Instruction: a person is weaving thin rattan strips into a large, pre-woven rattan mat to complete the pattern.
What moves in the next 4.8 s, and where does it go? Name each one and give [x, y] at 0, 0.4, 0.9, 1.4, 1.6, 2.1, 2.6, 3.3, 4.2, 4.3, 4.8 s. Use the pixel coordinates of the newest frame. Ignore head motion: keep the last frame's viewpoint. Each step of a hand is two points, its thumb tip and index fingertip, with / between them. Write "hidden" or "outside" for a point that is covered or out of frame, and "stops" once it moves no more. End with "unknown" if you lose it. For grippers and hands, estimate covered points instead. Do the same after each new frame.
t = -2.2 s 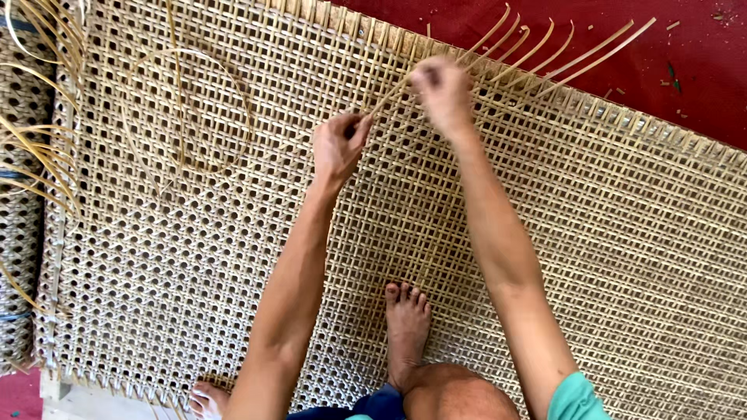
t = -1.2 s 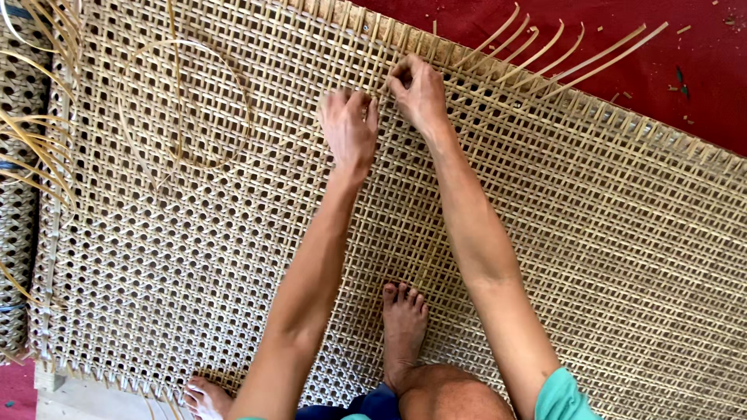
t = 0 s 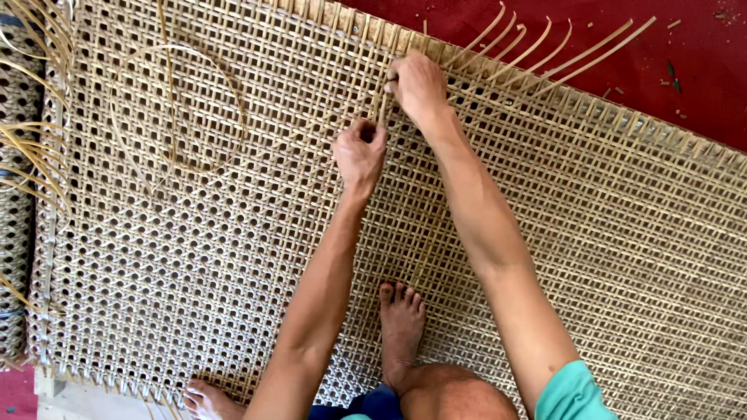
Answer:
thin rattan strip: [383, 108] [381, 106] [386, 107] [381, 104] [382, 100] [380, 109] [381, 97] [487, 51] [400, 97] [402, 90] [486, 50]
left hand: [382, 126]/[384, 132] [377, 120]/[382, 129] [385, 121]/[387, 128] [378, 121]/[382, 127] [379, 108]/[383, 117] [379, 122]/[381, 131] [379, 109]/[380, 120] [438, 89]/[435, 62] [398, 111]/[400, 120] [402, 104]/[402, 110] [413, 84]/[417, 64]
right hand: [385, 86]/[392, 78] [386, 89]/[391, 82] [392, 88]/[393, 76] [385, 92]/[392, 82] [386, 87]/[393, 78] [387, 100]/[391, 78] [390, 84]/[396, 79] [539, 31]/[539, 31] [404, 83]/[410, 72] [406, 78]/[416, 72] [539, 30]/[543, 27]

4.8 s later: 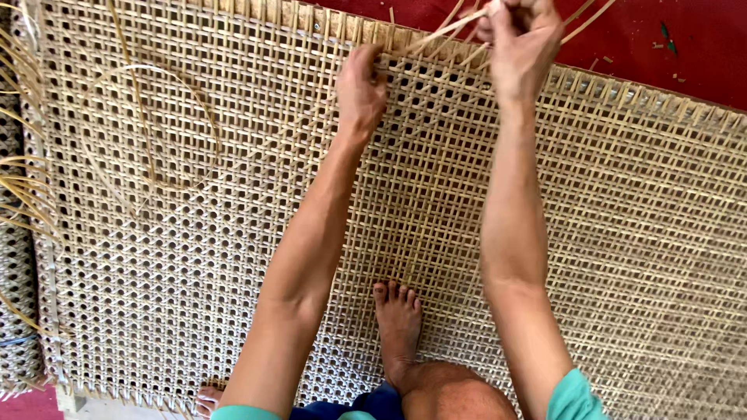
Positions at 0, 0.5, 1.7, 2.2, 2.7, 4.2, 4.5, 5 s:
thin rattan strip: [444, 30] [391, 76] [429, 33] hidden hidden hidden hidden hidden
long thin rattan strip: [204, 98] [204, 98] [204, 98] [204, 98] hidden [221, 233] [193, 226] [187, 227]
left hand: [379, 73]/[381, 52] [389, 94]/[390, 95] [384, 60]/[383, 56] [291, 203]/[289, 166] [246, 265]/[245, 237] [156, 266]/[169, 252] [136, 260]/[147, 252] [156, 259]/[164, 254]
right hand: [497, 2]/outside [396, 56]/[403, 47] [462, 19]/[459, 15] unknown

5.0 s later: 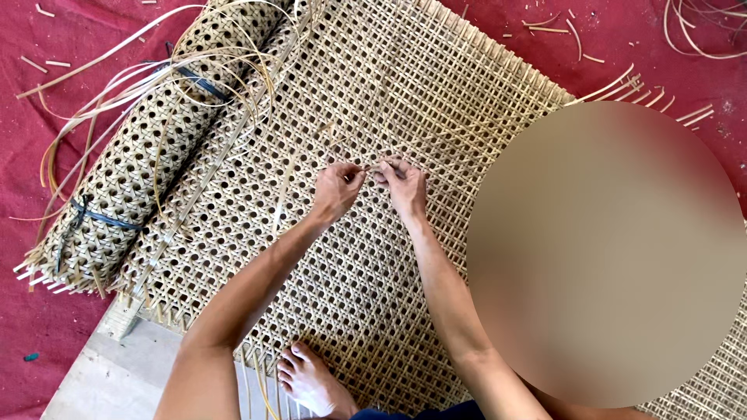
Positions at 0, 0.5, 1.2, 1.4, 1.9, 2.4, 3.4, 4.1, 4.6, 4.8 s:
long thin rattan strip: [369, 169] [352, 155] [331, 153] [337, 150] [337, 155] [328, 159] [348, 154] [347, 153] [342, 149] [341, 150]
left hand: [366, 176]/[368, 177] [337, 156]/[339, 158] [320, 159]/[316, 162] [330, 160]/[327, 159] [335, 175]/[338, 172] [324, 179]/[328, 174] [345, 166]/[347, 163] [343, 166]/[345, 164] [328, 186]/[321, 178] [335, 177]/[331, 178]
right hand: [379, 165]/[381, 162] [355, 161]/[358, 159] [335, 163]/[338, 153] [335, 155]/[337, 148] [339, 154]/[341, 151] [336, 158]/[338, 152] [360, 147]/[359, 143] [359, 152]/[359, 147] [360, 143]/[363, 140] [357, 146]/[361, 143]

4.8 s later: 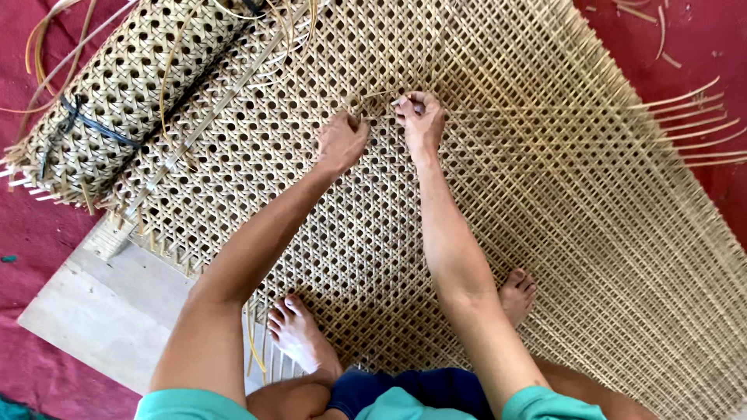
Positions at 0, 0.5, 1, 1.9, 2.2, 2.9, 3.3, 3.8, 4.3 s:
long thin rattan strip: [376, 97] [352, 110] [437, 100] [443, 105] [504, 106] [440, 105] [417, 105] [408, 107] [468, 87]
left hand: [369, 129]/[362, 128] [304, 126]/[290, 135] [357, 89]/[352, 92] [357, 87]/[364, 92] [368, 98]/[384, 96] [397, 106]/[393, 116] [409, 121]/[407, 118] [409, 121]/[409, 120] [445, 103]/[452, 88]
right hand: [402, 98]/[407, 96] [424, 97]/[423, 97] [568, 102]/[564, 102] [540, 103]/[527, 105] [685, 106]/[665, 104] [515, 86]/[500, 86] [437, 102]/[438, 98] [423, 96]/[420, 103] [479, 89]/[480, 85]

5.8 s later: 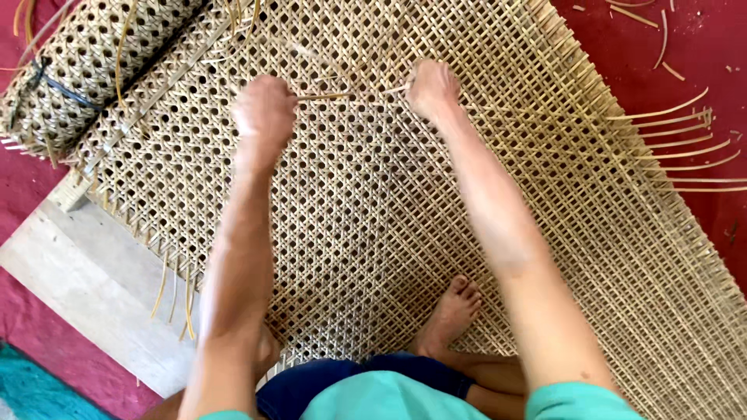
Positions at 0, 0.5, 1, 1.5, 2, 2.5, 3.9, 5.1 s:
long thin rattan strip: [344, 96] [441, 85] [368, 100] [516, 107] [509, 114] [402, 103] [449, 86] [439, 88]
left hand: [279, 105]/[277, 106] [354, 37]/[344, 30] [345, 92]/[354, 94] [351, 99]/[361, 83] [407, 106]/[396, 125] [389, 117]/[392, 116] [432, 101]/[430, 84] [384, 107]/[381, 112]
right hand: [417, 88]/[409, 85] [505, 95]/[499, 89] [409, 94]/[405, 89] [645, 122]/[642, 117] [627, 122]/[624, 123] [416, 96]/[417, 91] [464, 78]/[465, 76] [477, 80]/[478, 78]

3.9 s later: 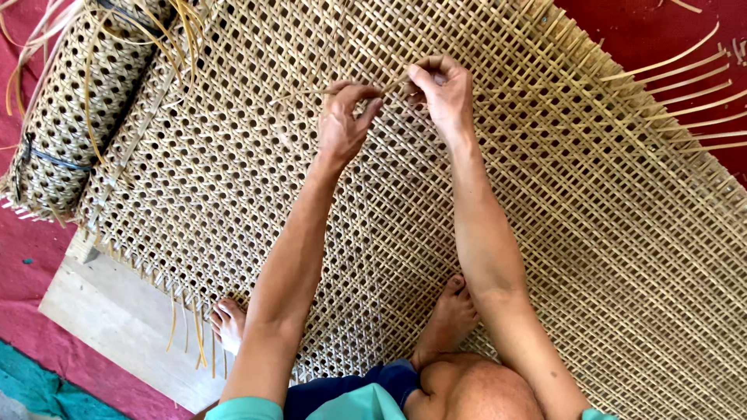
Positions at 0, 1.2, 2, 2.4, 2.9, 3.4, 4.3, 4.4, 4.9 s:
long thin rattan strip: [394, 84] [387, 87] [409, 82] [380, 99] [480, 83] [412, 109] [372, 105] [371, 105] [390, 95]
left hand: [381, 103]/[376, 85] [334, 118]/[333, 123] [336, 97]/[343, 91] [341, 99]/[345, 98] [415, 99]/[417, 97] [410, 120]/[410, 116] [378, 130]/[379, 126] [380, 130]/[379, 126] [384, 113]/[386, 108]
right hand: [405, 73]/[406, 70] [427, 69]/[427, 67] [409, 77]/[404, 82] [415, 84]/[410, 86] [539, 67]/[531, 64] [418, 106]/[420, 105] [392, 97]/[402, 88] [392, 96]/[399, 91] [410, 89]/[413, 81]

